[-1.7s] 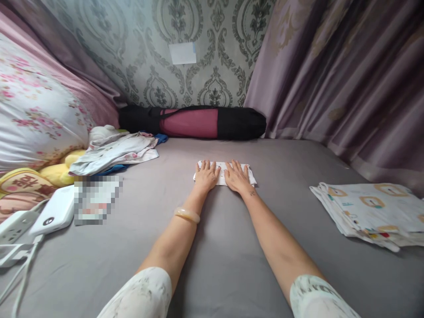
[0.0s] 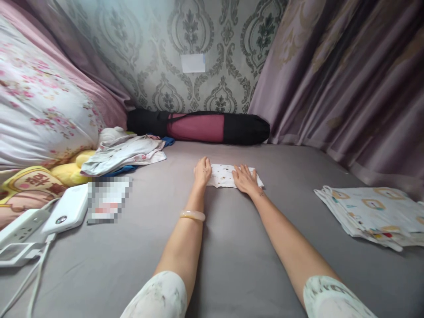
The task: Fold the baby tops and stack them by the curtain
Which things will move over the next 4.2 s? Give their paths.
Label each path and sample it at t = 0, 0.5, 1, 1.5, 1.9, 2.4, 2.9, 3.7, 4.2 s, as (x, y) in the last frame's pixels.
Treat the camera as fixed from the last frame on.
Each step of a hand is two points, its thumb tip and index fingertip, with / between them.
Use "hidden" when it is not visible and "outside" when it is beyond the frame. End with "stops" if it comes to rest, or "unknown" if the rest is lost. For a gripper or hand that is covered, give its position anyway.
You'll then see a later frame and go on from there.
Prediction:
left hand: (207, 160)/(209, 159) (198, 157)/(204, 159) (199, 157)/(204, 159) (199, 157)/(205, 159) (200, 156)/(206, 159) (227, 172)/(229, 165) (228, 171)/(226, 166) (224, 170)/(218, 166) (215, 169)/(208, 164)
right hand: (234, 171)/(235, 166) (219, 171)/(222, 164) (212, 169)/(215, 163) (206, 171)/(207, 163) (203, 174)/(203, 165) (231, 174)/(229, 166) (233, 173)/(232, 166) (240, 172)/(240, 167) (244, 172)/(249, 168)

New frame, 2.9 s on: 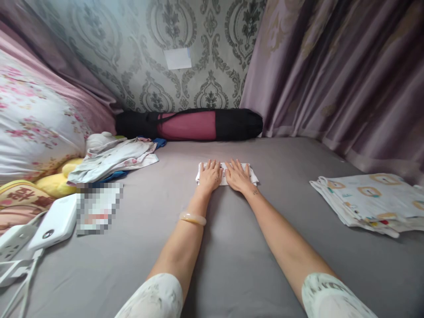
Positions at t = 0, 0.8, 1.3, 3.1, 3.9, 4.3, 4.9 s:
white baby top with small colored prints: (225, 174) (225, 174) (224, 174) (223, 174) (359, 184) (380, 191) (390, 191)
left hand: (221, 169)/(219, 163) (217, 168)/(212, 164) (209, 168)/(201, 163) unknown
right hand: (227, 170)/(225, 163) (233, 169)/(235, 163) (238, 169)/(243, 164) (254, 173)/(251, 169) (417, 183)/(409, 173) outside outside

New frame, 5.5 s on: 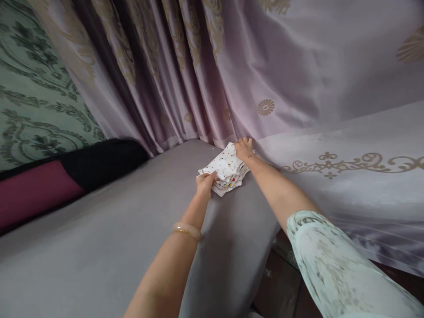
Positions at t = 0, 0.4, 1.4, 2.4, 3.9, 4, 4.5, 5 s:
white baby top with small colored prints: (225, 164) (224, 165) (224, 168) (224, 167) (192, 180) stops
left hand: (217, 172)/(215, 177) (221, 177)/(215, 178) (223, 183)/(224, 174) (214, 193)/(215, 183) (62, 257)/(60, 254) (62, 257)/(59, 255) (47, 268)/(54, 261) outside
right hand: (237, 149)/(236, 147) (237, 153)/(235, 149) (220, 151)/(226, 148) (209, 164)/(212, 158) (131, 212)/(130, 205) (112, 227)/(113, 219) (86, 249)/(88, 240) (89, 248)/(90, 239)

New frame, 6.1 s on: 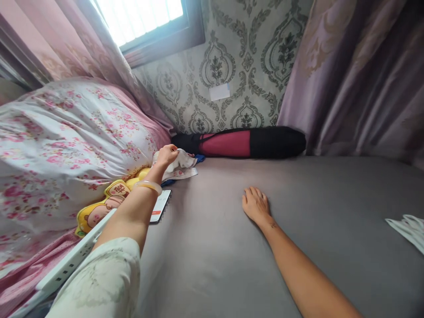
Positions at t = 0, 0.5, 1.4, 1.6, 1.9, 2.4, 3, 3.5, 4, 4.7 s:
white long-sleeved baby top with bear: (179, 163) (229, 166) (255, 180) (257, 182) (274, 191) (288, 208) (296, 238) (286, 190) (286, 208) (267, 261)
left hand: (179, 151)/(179, 151) (223, 126)/(219, 128) (235, 139)/(232, 133) (232, 145)/(228, 145) (243, 162)/(238, 163) (245, 161)/(242, 161) (242, 137)/(234, 141) (246, 137)/(240, 143) (238, 142)/(235, 145) (239, 181)/(235, 185)
right hand: (245, 196)/(244, 192) (255, 178)/(252, 176) (278, 161)/(278, 161) (288, 158)/(288, 155) (320, 155)/(320, 152) (332, 171)/(333, 168) (352, 135)/(341, 142) (352, 132)/(338, 142) (357, 148)/(344, 150) (298, 191)/(298, 196)

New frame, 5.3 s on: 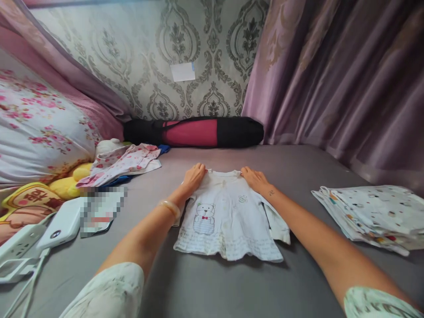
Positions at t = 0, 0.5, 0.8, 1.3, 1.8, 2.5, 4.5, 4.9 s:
white long-sleeved baby top with bear: (225, 215) (226, 205) (225, 205) (224, 201) (227, 200) (222, 196) (231, 203) (223, 201)
left hand: (206, 171)/(204, 172) (209, 166)/(206, 170) (210, 167)/(208, 168) (209, 166)/(207, 165) (230, 187)/(230, 182) (256, 213)/(255, 207) (241, 170)/(242, 166) (187, 180)/(181, 175)
right hand: (242, 175)/(243, 176) (240, 169)/(239, 170) (237, 168)/(238, 169) (238, 164)/(239, 167) (259, 199)/(265, 198) (304, 205)/(288, 198) (244, 166)/(241, 165) (225, 174)/(233, 167)

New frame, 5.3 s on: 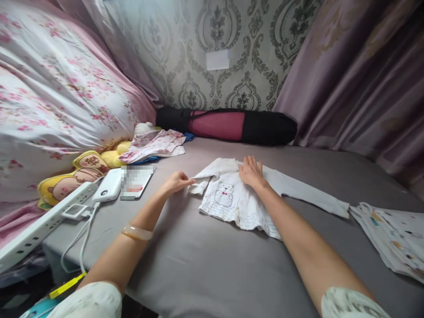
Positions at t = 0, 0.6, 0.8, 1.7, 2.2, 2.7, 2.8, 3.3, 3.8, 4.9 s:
left hand: (196, 182)/(188, 183) (181, 167)/(188, 164) (178, 173)/(186, 171) (180, 167)/(177, 168) (177, 155)/(173, 158) (177, 161)/(177, 161) (176, 161)/(177, 160) (176, 160)/(176, 160) stops
right hand: (240, 165)/(244, 158) (219, 167)/(223, 160) stops

